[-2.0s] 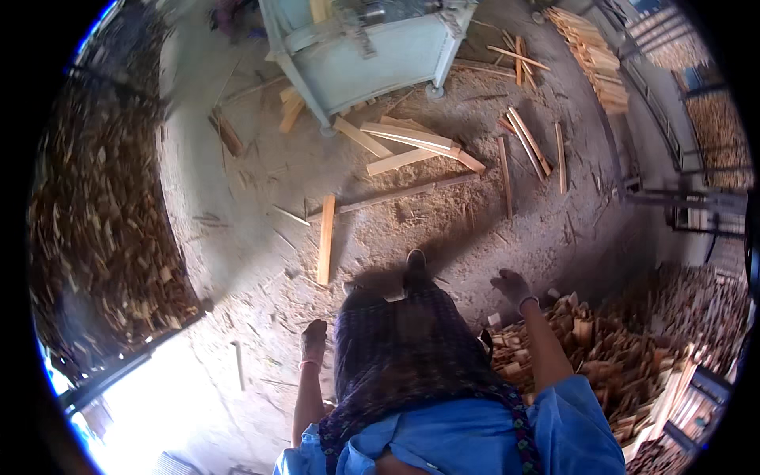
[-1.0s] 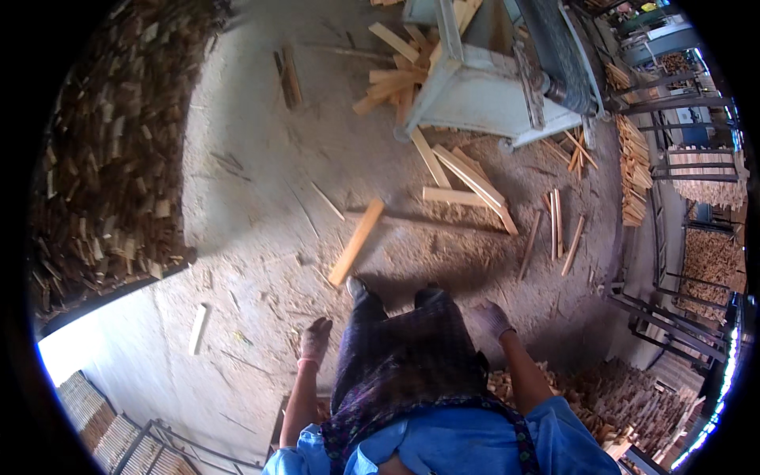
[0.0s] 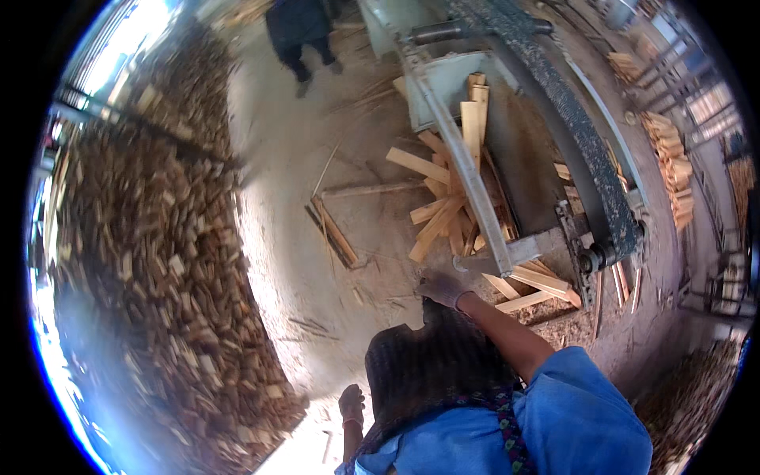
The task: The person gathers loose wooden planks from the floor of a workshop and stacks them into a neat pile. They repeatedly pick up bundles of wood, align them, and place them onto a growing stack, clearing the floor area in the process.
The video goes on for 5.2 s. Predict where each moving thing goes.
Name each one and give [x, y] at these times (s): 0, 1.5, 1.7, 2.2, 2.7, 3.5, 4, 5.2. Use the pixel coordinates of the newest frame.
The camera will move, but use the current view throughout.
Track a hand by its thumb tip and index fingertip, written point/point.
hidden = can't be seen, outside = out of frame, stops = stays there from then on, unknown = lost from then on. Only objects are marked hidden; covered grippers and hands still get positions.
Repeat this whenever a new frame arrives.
bundle of pale wooden planks: [457, 166] [457, 166] [457, 166] [480, 150] [386, 196] [373, 199] [373, 199] [387, 219]
left hand: [355, 387]/[358, 386] [401, 244]/[394, 230] [436, 209]/[426, 191] [468, 158]/[452, 142] [389, 196]/[378, 190] [435, 190]/[431, 191] [429, 179]/[431, 183] [383, 209]/[377, 212]
right hand: [420, 289]/[426, 283] [489, 172]/[496, 166] [493, 157]/[500, 150] [493, 151]/[500, 145] [389, 188]/[395, 180] [459, 178]/[479, 168] [439, 184]/[454, 176] [399, 208]/[406, 209]

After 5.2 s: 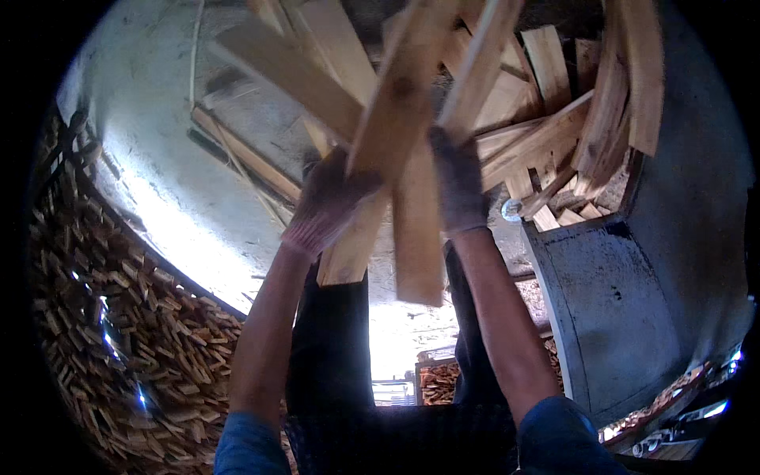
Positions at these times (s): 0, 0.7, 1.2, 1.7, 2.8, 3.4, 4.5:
bundle of pale wooden planks: [380, 131] [341, 97] [341, 97] [346, 105] [363, 94] [340, 90] [329, 89]
left hand: [380, 177]/[357, 162] [449, 163]/[422, 121] [492, 189]/[469, 170] [315, 133]/[306, 102] [440, 13]/outside outside [297, 34]/outside
right hand: [422, 139]/[435, 127] [512, 159]/[518, 157] [538, 145]/[532, 148] [379, 159]/[406, 131] [479, 169]/[506, 159] [471, 163]/[504, 135] [438, 180]/[455, 139]

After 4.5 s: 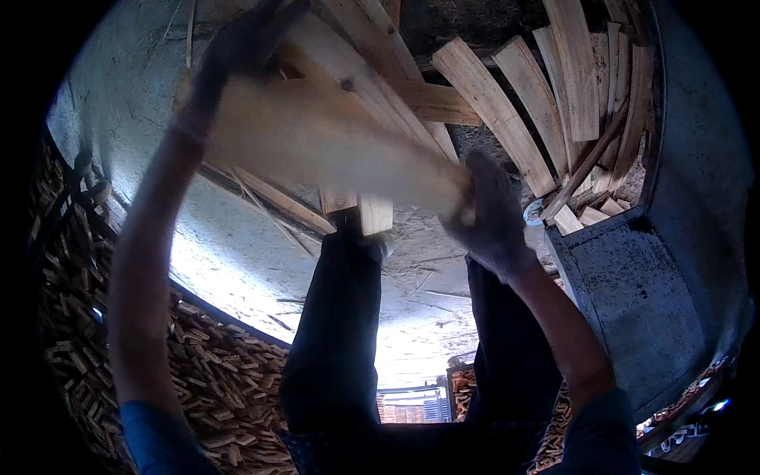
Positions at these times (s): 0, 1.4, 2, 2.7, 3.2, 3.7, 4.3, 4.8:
bundle of pale wooden planks: [332, 119] [371, 155] [243, 367] hidden hidden hidden hidden hidden
left hand: [289, 64]/[292, 14] [337, 209]/[326, 187] outside/[211, 425] unknown
right hand: [458, 202]/[472, 158] [450, 153]/[448, 155] outside/[368, 427] unknown

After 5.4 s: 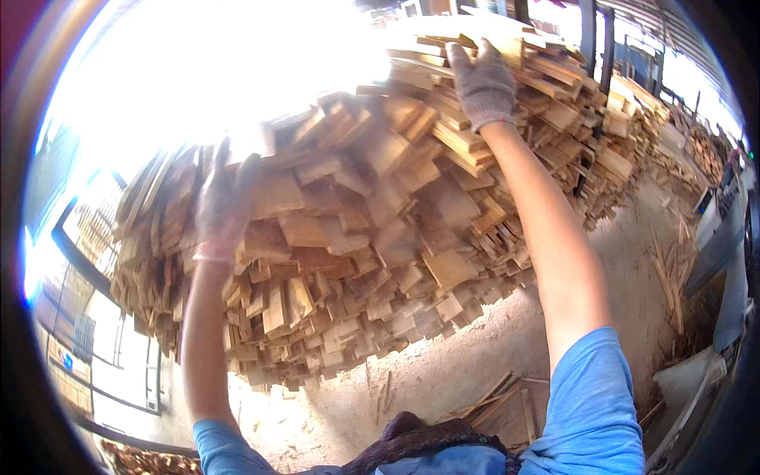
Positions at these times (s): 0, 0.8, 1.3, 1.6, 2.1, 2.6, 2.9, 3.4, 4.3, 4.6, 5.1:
thin dark wooden stick: outside outside outside outside outside outside outside outside outside outside [500, 418]
left hand: [265, 154]/[236, 131] [291, 155]/[245, 132] [272, 186]/[222, 143] [148, 219]/[125, 192] [235, 293]/[209, 268] [370, 435]/[371, 423] [416, 440]/[412, 434] [468, 474]/[468, 467] outside outside/[484, 468] [487, 436]/[486, 429]
right hand: [455, 48]/[492, 42] [387, 127]/[402, 119] [364, 127]/[383, 103] [358, 139]/[383, 105] [335, 213]/[363, 171] outside outside outside outside outside [514, 459]/[524, 460]

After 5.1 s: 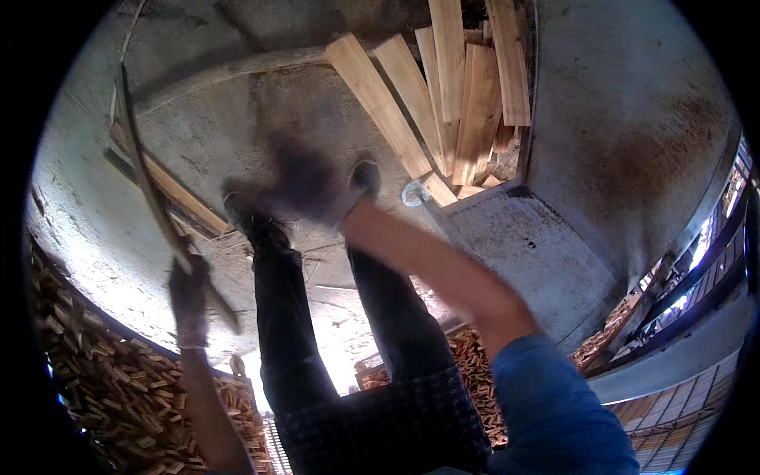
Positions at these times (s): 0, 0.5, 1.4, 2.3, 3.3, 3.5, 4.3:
thin dark wooden stick: [164, 214] [147, 179] stops
bundle of flat wooden planks: [433, 107] [433, 107] [436, 104] [413, 117] [247, 125] [236, 130] [270, 112]
pale wooden plank: [511, 62] [504, 64] [287, 109] stops
light brown wooden plank: hidden hidden hidden hidden [471, 63] [471, 63] [502, 73]
left hand: [200, 263]/[191, 244] [293, 219]/[266, 189] [365, 107]/[361, 106] [389, 116]/[389, 106] [185, 142]/[194, 133] [196, 137]/[206, 129] [233, 123]/[198, 113]
right hand: [261, 181]/[279, 136] [465, 91]/[497, 86] [490, 91]/[507, 98] [433, 88]/[434, 80] [262, 129]/[285, 109] [262, 124]/[286, 108] [483, 74]/[505, 73]

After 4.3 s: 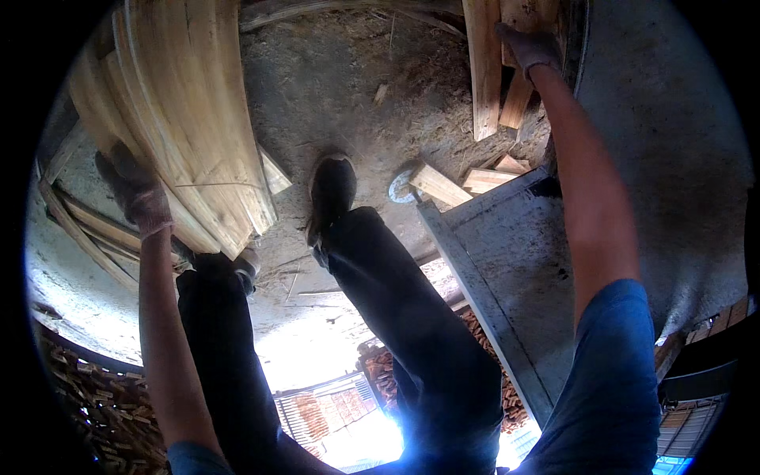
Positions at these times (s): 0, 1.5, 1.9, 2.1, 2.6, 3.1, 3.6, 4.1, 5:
bundle of flat wooden planks: [184, 119] [179, 131] [159, 140] [170, 130] [184, 121] [217, 110] [223, 120] [242, 122] [261, 124]
light brown wooden plank: [528, 24] [334, 31] [254, 102] [254, 102] [254, 102] [254, 102] [254, 102] [311, 147] [299, 146]
knotty wooden plank: hidden hidden hidden hidden [542, 38] [504, 60] [467, 62] [334, 87] [296, 113]
left hand: [142, 147]/[105, 146] [123, 163]/[117, 147] [103, 163]/[87, 150] [112, 141]/[90, 119] [118, 121]/[109, 101] [144, 169]/[143, 153] [150, 169]/[159, 158] [152, 142]/[167, 132] [190, 152]/[197, 139]
right hand: [498, 24]/[527, 26] [319, 53]/[348, 35] outside/[377, 18] outside/[401, 3] outside/[445, 9] [410, 75]/[429, 69] [430, 76]/[451, 76] [354, 69]/[336, 73] [346, 91]/[322, 87]

